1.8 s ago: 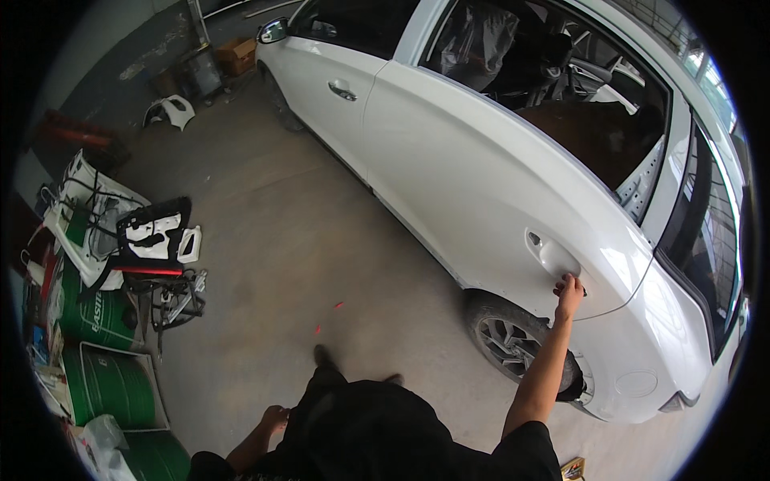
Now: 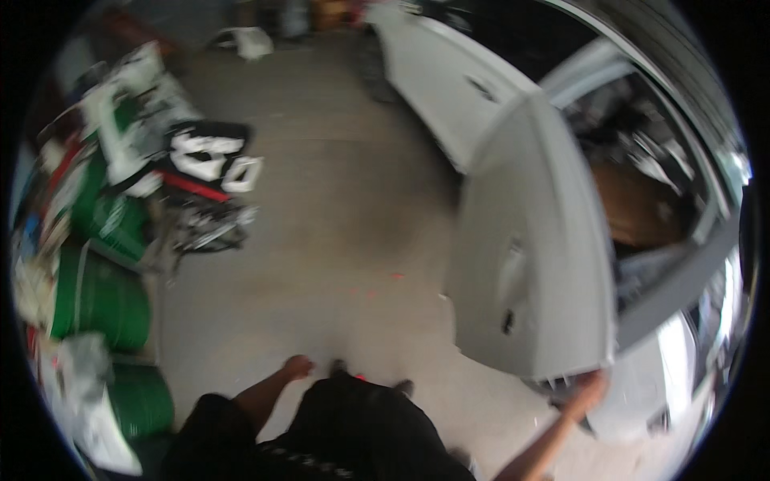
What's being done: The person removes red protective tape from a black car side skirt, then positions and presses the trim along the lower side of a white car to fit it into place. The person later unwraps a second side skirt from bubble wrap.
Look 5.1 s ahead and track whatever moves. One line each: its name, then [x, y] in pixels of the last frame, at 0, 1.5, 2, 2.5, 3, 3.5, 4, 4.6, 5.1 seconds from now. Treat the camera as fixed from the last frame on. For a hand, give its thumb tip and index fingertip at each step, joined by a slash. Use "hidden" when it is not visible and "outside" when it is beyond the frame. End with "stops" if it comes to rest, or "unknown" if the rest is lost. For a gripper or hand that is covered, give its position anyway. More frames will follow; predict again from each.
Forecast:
white rear car door: [547, 247] [505, 208] hidden hidden hidden hidden hidden hidden hidden
narrow bubble wrap sleeve: hidden [73, 376] [73, 376] [73, 376] [73, 395] [66, 369] [78, 386] [86, 380] [86, 380]
left hand: [315, 370]/[308, 369] [289, 431]/[291, 435] [275, 460]/[282, 462] [201, 448]/[206, 447] [138, 461]/[141, 467] [119, 457]/[125, 459] [114, 465]/[117, 469] [123, 417]/[111, 406] [111, 420]/[108, 415]
right hand: [585, 368]/[587, 364] [376, 367]/[383, 365] [285, 348]/[295, 344] [113, 347]/[115, 342] [85, 396]/[71, 388] [68, 365]/[67, 358] [86, 377]/[84, 370] [128, 384]/[131, 384] [116, 393]/[117, 393]

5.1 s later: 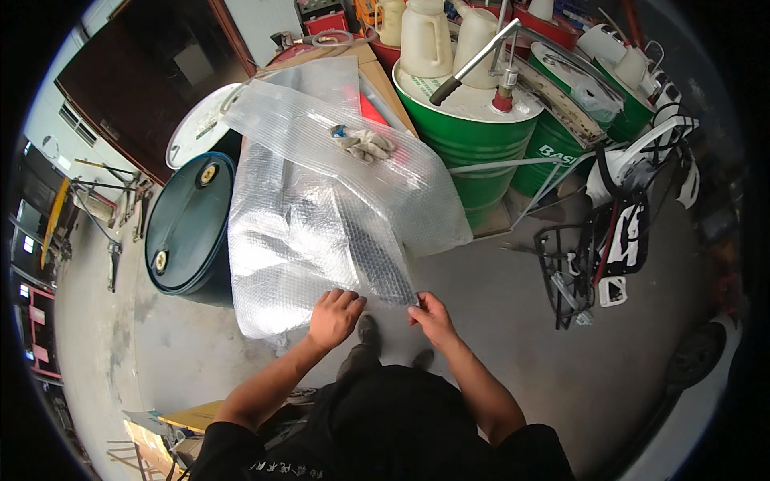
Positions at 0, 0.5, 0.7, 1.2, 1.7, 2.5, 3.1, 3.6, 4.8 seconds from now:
large bubble wrap bag: [313, 234] [312, 223] [297, 221] [295, 215] [282, 216] [281, 213] [271, 214] [272, 211] [287, 210]
left hand: [357, 310]/[361, 301] [371, 314]/[365, 302] [375, 313]/[368, 309] [381, 315]/[375, 311] [359, 324]/[350, 320] [378, 311]/[375, 286] [378, 292]/[347, 287] [370, 286]/[340, 280] [404, 299]/[390, 293]
right hand: [411, 308]/[410, 303] [406, 308]/[404, 305] [401, 310]/[392, 307] [393, 313]/[386, 316] [395, 277]/[394, 269] [375, 298]/[362, 292] [343, 241]/[352, 230] [345, 253]/[348, 246] [429, 257]/[432, 256]

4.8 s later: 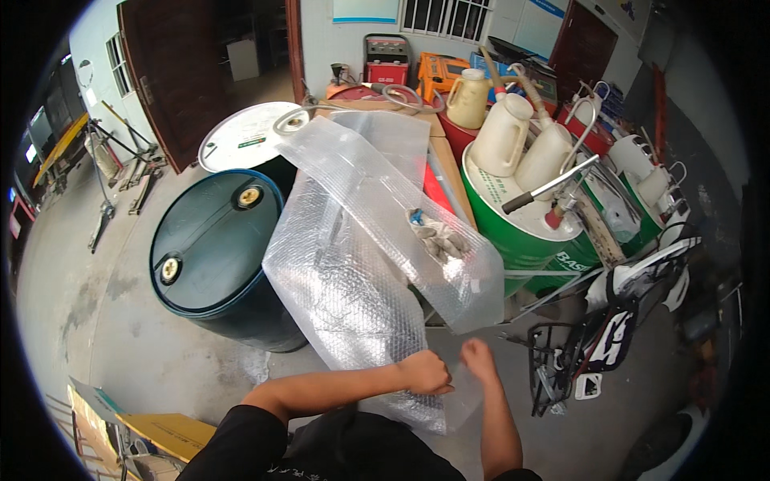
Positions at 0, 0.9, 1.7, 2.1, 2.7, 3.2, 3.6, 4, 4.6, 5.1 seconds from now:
large bubble wrap bag: [349, 277] [345, 262] [353, 258] [355, 270] [350, 257] [363, 242] [358, 248] [353, 249] [360, 264] [356, 234]
narrow bubble wrap sleeve: [403, 216] [398, 206] [430, 198] [433, 189] stops
dirty white work gloves: [439, 237] [445, 208] [457, 198] [466, 216] stops
left hand: [448, 390]/[434, 381] [370, 218]/[357, 214] [362, 249]/[356, 244] [347, 261]/[347, 254] [356, 238]/[359, 217] [329, 210]/[327, 214] [328, 216]/[333, 213] [333, 238]/[329, 241] [283, 214]/[284, 218] [327, 283]/[323, 275]
right hand: [463, 349]/[464, 348] [449, 219]/[456, 215] [448, 213]/[454, 197] [376, 252]/[361, 231] [372, 229]/[367, 224] [380, 222]/[381, 223] [383, 232]/[378, 229] [372, 229]/[368, 229] [399, 257]/[400, 261] [344, 279]/[359, 276]

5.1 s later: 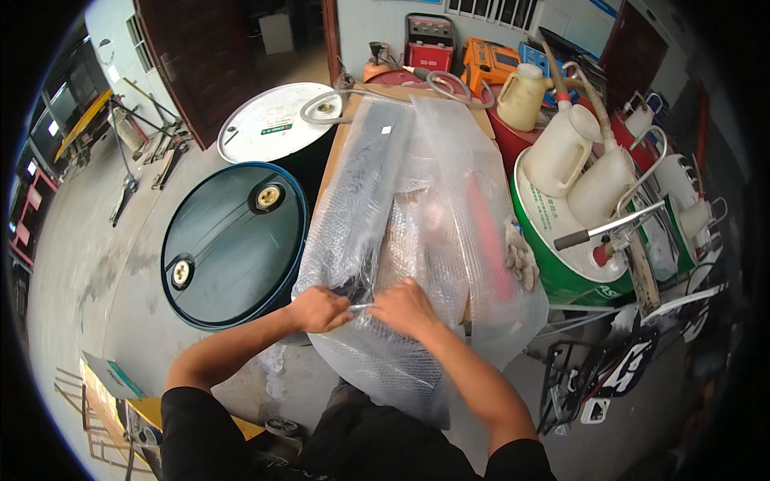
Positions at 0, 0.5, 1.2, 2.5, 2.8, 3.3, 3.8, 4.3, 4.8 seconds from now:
large bubble wrap bag: [385, 265] [386, 281] [376, 264] [361, 238] [371, 230] [356, 225] [357, 249] [373, 250] [378, 232]
long black car trim panel: [359, 210] [359, 210] [359, 210] [339, 188] [353, 201] [379, 211] [404, 217] [404, 227] [412, 234]
left hand: [348, 315]/[345, 304] [295, 243]/[283, 254] [312, 303]/[312, 295] [288, 246]/[295, 239] [316, 213]/[326, 207] [329, 202]/[321, 171] [370, 181]/[369, 181] [364, 121]/[371, 130] [354, 104]/[355, 111]
right hand: [368, 314]/[385, 310] [422, 305]/[433, 309] [323, 324]/[338, 299] [341, 250]/[356, 255] [372, 246]/[382, 262] [411, 288]/[402, 295] [447, 311]/[420, 314] [458, 328]/[422, 334] [473, 358]/[467, 355]

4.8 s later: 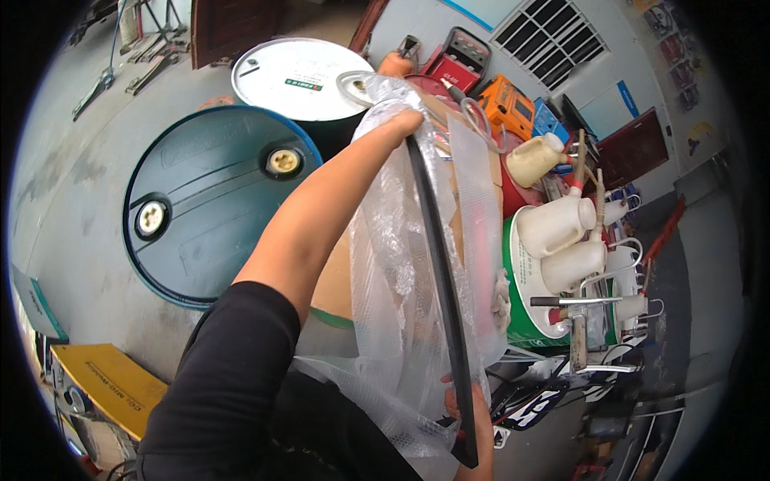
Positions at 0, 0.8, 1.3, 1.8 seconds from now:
large bubble wrap bag: [397, 247] [437, 278] [409, 268] [417, 275]
long black car trim panel: [440, 265] [398, 260] [369, 262] [369, 262]
left hand: [432, 117]/[420, 119] [379, 398]/[370, 372] [350, 352]/[347, 364] [403, 391]/[395, 385]
right hand: [457, 380]/[446, 376] [410, 304]/[396, 307] [395, 376]/[407, 380] [401, 359]/[408, 365]

